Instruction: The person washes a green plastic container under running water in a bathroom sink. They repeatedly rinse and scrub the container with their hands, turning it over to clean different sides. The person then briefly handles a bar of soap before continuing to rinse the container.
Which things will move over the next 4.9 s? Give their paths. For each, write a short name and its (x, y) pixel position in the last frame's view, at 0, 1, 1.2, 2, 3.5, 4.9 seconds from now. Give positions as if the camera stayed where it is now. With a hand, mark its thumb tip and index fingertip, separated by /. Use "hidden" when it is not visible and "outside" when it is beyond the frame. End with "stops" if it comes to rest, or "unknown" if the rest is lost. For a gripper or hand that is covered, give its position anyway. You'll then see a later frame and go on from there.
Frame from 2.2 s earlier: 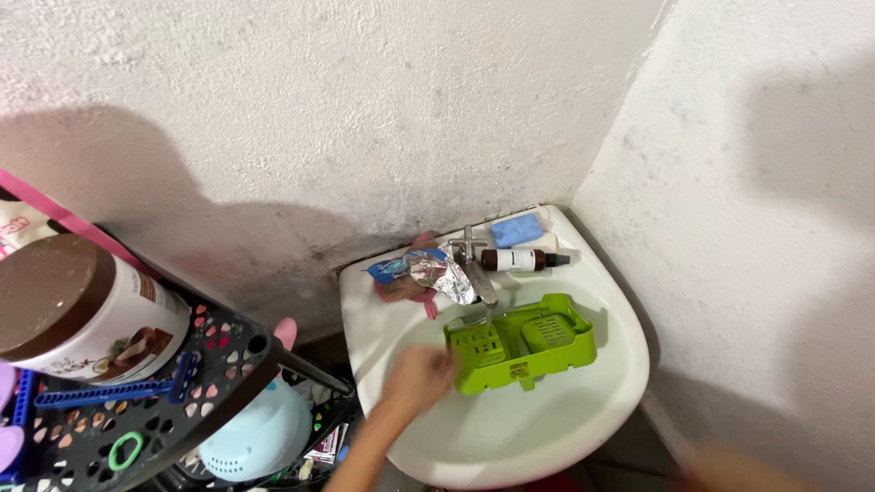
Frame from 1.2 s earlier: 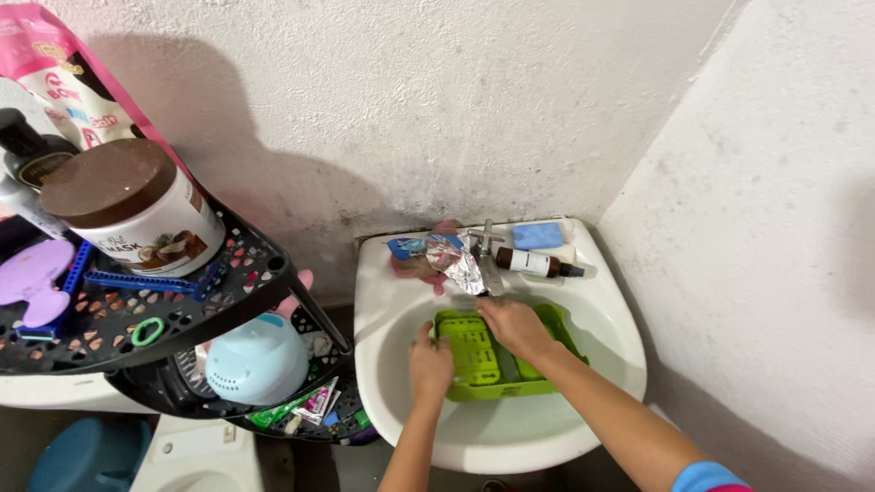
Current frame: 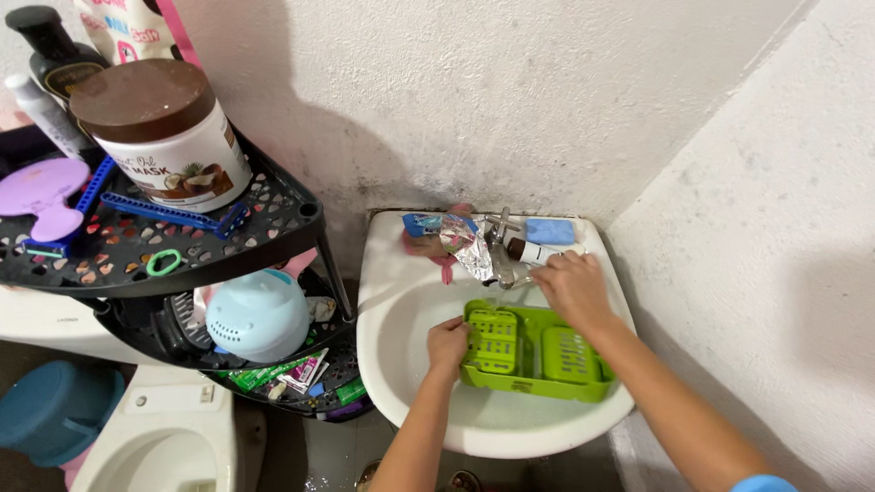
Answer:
green plastic soap holder: (535, 351) (534, 344) (535, 339) (536, 349) (524, 332) (526, 330)
clear white toothbrush: (522, 280) (504, 293) (510, 289) (507, 291) (502, 294) (506, 312)
left hand: (469, 324)/(468, 318) (472, 319)/(470, 314) (469, 311)/(477, 316) (486, 317)/(488, 321) (486, 316)/(471, 304) (455, 294)/(466, 306)
right hand: (540, 283)/(530, 278) (518, 297)/(521, 294) (520, 294)/(524, 292) (522, 292)/(521, 288) (523, 305)/(521, 300) (524, 328)/(520, 323)

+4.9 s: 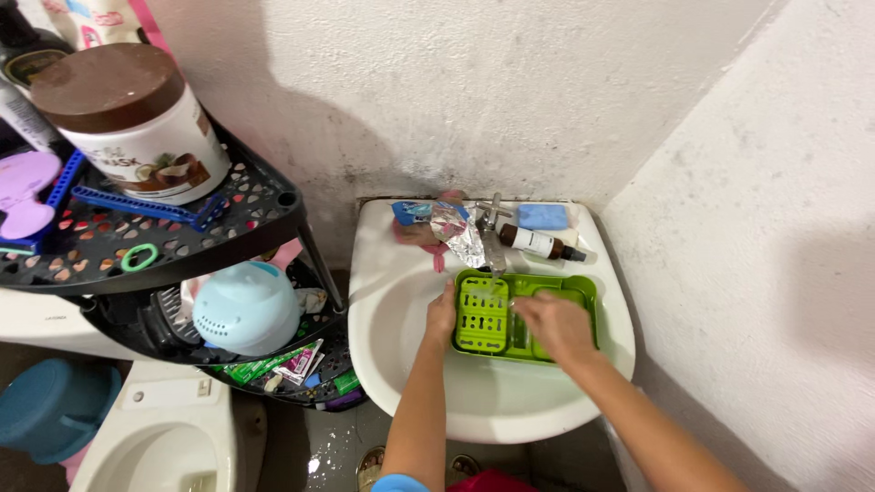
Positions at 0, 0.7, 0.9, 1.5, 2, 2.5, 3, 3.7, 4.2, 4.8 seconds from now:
green plastic soap holder: (524, 317) (534, 321) (535, 318) (535, 319) (534, 317) (535, 314) (537, 311) (540, 314) (542, 312) (541, 305)
clear white toothbrush: (502, 299) (488, 330) (490, 324) (487, 329) (483, 324) (493, 297) (499, 299) (491, 299) (512, 305) (495, 293)
left hand: (451, 282)/(463, 294) (460, 279)/(483, 287) (461, 279)/(483, 288) (462, 278)/(483, 288) (461, 278)/(481, 284) (460, 280)/(480, 283) (461, 288)/(481, 292) (465, 287)/(490, 289) (473, 291)/(485, 295) (470, 294)/(486, 296)
right hand: (520, 314)/(516, 310) (503, 317)/(504, 317) (501, 308)/(500, 308) (503, 319)/(499, 316) (502, 313)/(501, 307) (509, 307)/(508, 302) (511, 314)/(512, 311) (508, 315)/(508, 313) (528, 321)/(530, 313) (507, 313)/(508, 300)

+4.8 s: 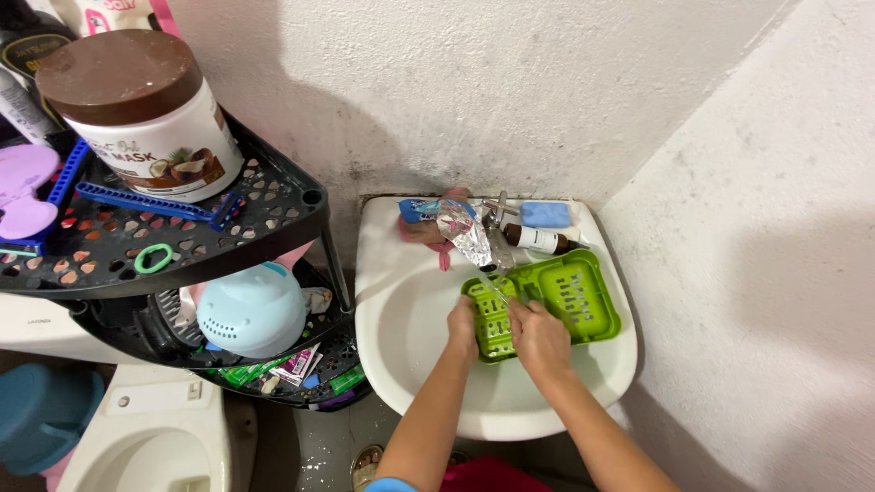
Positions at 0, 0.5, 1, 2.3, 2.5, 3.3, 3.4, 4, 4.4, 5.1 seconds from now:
green plastic soap holder: (540, 305) (524, 310) (531, 316) (539, 324) (539, 325) (519, 315) (509, 316) (476, 318) stops
clear white toothbrush: (499, 294) (500, 307) (493, 317) (474, 299) (495, 311) (572, 354) (547, 353) (517, 320) (508, 298) (520, 319)
left hand: (470, 296)/(485, 297) (450, 282)/(473, 284) (463, 284)/(478, 287) (469, 285)/(485, 287) (470, 285)/(486, 287) (471, 284)/(460, 287) (463, 285)/(447, 291) (437, 292)/(412, 299) stops
right hand: (512, 314)/(511, 301) (520, 327)/(514, 316) (511, 323)/(502, 316) (485, 287)/(488, 288) (478, 298)/(479, 295) (602, 364)/(589, 362) (588, 366)/(573, 356) (534, 332)/(517, 317) (534, 311)/(513, 302) (534, 330)/(516, 323)

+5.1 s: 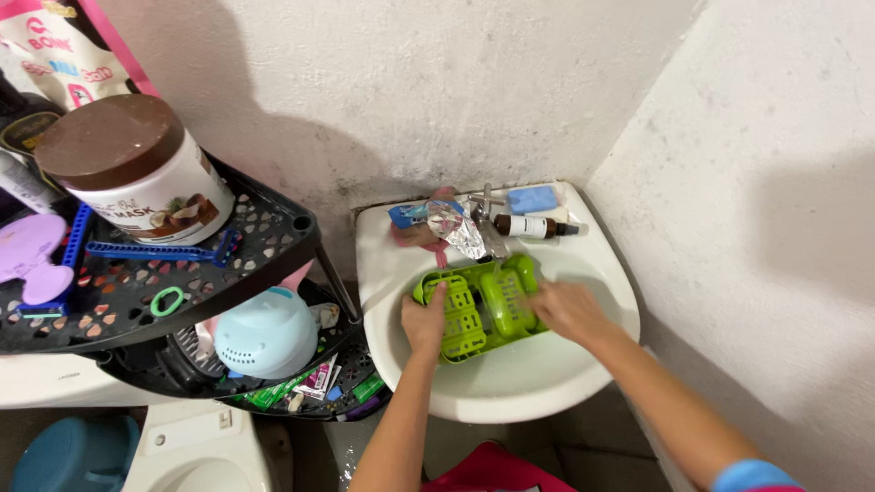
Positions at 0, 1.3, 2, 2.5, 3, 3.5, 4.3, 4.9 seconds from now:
green plastic soap holder: (480, 307) (470, 316) (476, 314) (456, 314) (457, 314) (450, 308) stops
clear white toothbrush: (520, 298) (514, 288) (494, 302) (506, 281) (501, 267) (510, 272) (501, 258) (501, 263)
left hand: (441, 285)/(417, 293) (430, 302)/(418, 317) (433, 301)/(416, 315) (422, 289)/(391, 299) (422, 290)/(393, 300) (416, 282)/(384, 292) (417, 274)/(382, 282) (418, 275)/(384, 283)
right hand: (535, 307)/(517, 303) (527, 318)/(518, 300) (508, 328)/(498, 313) (525, 289)/(518, 282) (528, 284)/(511, 278) (532, 270)/(517, 269) (521, 262)/(507, 261) (524, 263)/(508, 258)

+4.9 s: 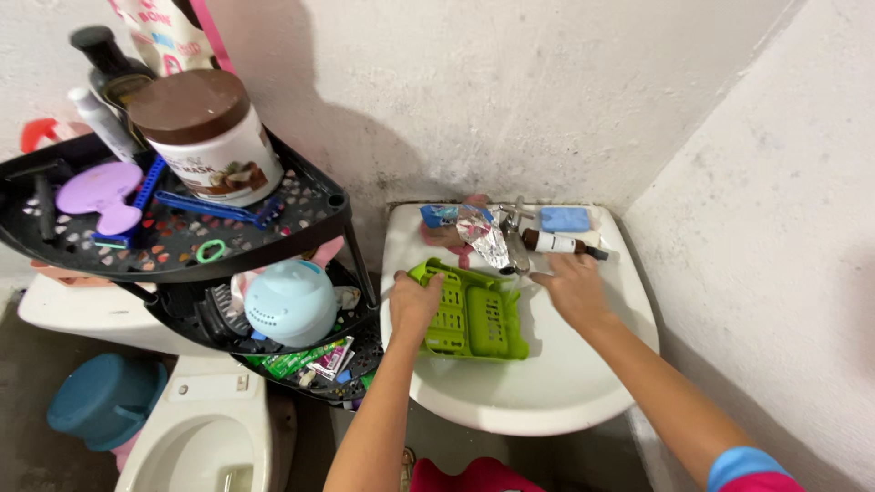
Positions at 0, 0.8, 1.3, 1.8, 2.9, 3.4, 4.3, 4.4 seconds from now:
clear white toothbrush: (524, 277) (538, 299) (523, 296) (525, 296) (530, 317) (528, 329) (518, 348) (516, 350)
left hand: (441, 274)/(408, 278) (441, 271)/(407, 276) (441, 275)/(409, 282) (440, 275)/(407, 282) (441, 290)/(411, 285) (447, 298)/(413, 292) stops
right hand: (546, 280)/(531, 274) (541, 307)/(538, 297) (526, 307)/(525, 298) (528, 314)/(528, 304) (555, 334)/(539, 317) (551, 349)/(535, 338) (531, 358)/(524, 351) (531, 361)/(525, 356)

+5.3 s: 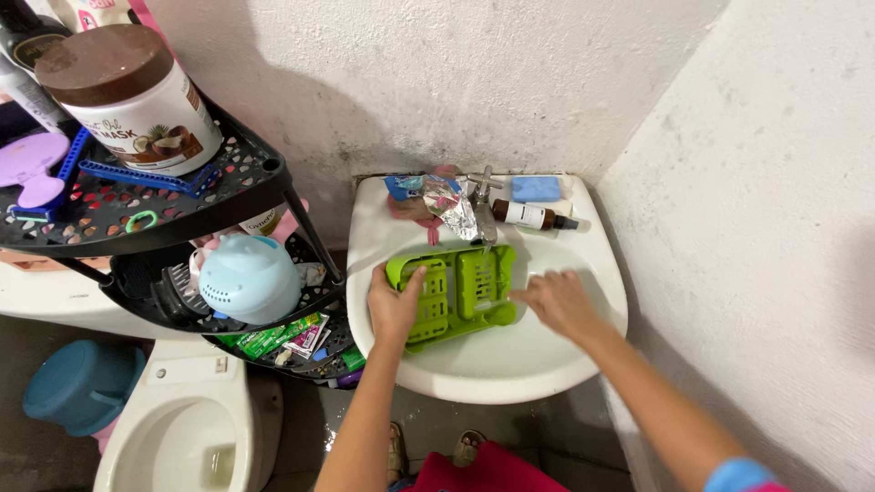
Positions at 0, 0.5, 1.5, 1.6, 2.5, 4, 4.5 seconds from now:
green plastic soap holder: (451, 292) (461, 281) (462, 280) (460, 281) (467, 282) (480, 283) (489, 282)
clear white toothbrush: (502, 302) (491, 296) (508, 275) (506, 281) (502, 301) (485, 306) (483, 322)
left hand: (422, 269)/(394, 261) (431, 259)/(405, 249) (432, 255)/(406, 247) (432, 256)/(404, 246) (435, 257)/(410, 251) (447, 266)/(417, 260) (454, 277)/(424, 260)
right hand: (527, 299)/(510, 295) (521, 286)/(499, 288) (524, 265)/(511, 269) (521, 263)/(511, 266) (531, 287)/(518, 280) (499, 325)/(490, 311) (495, 331)/(492, 331)

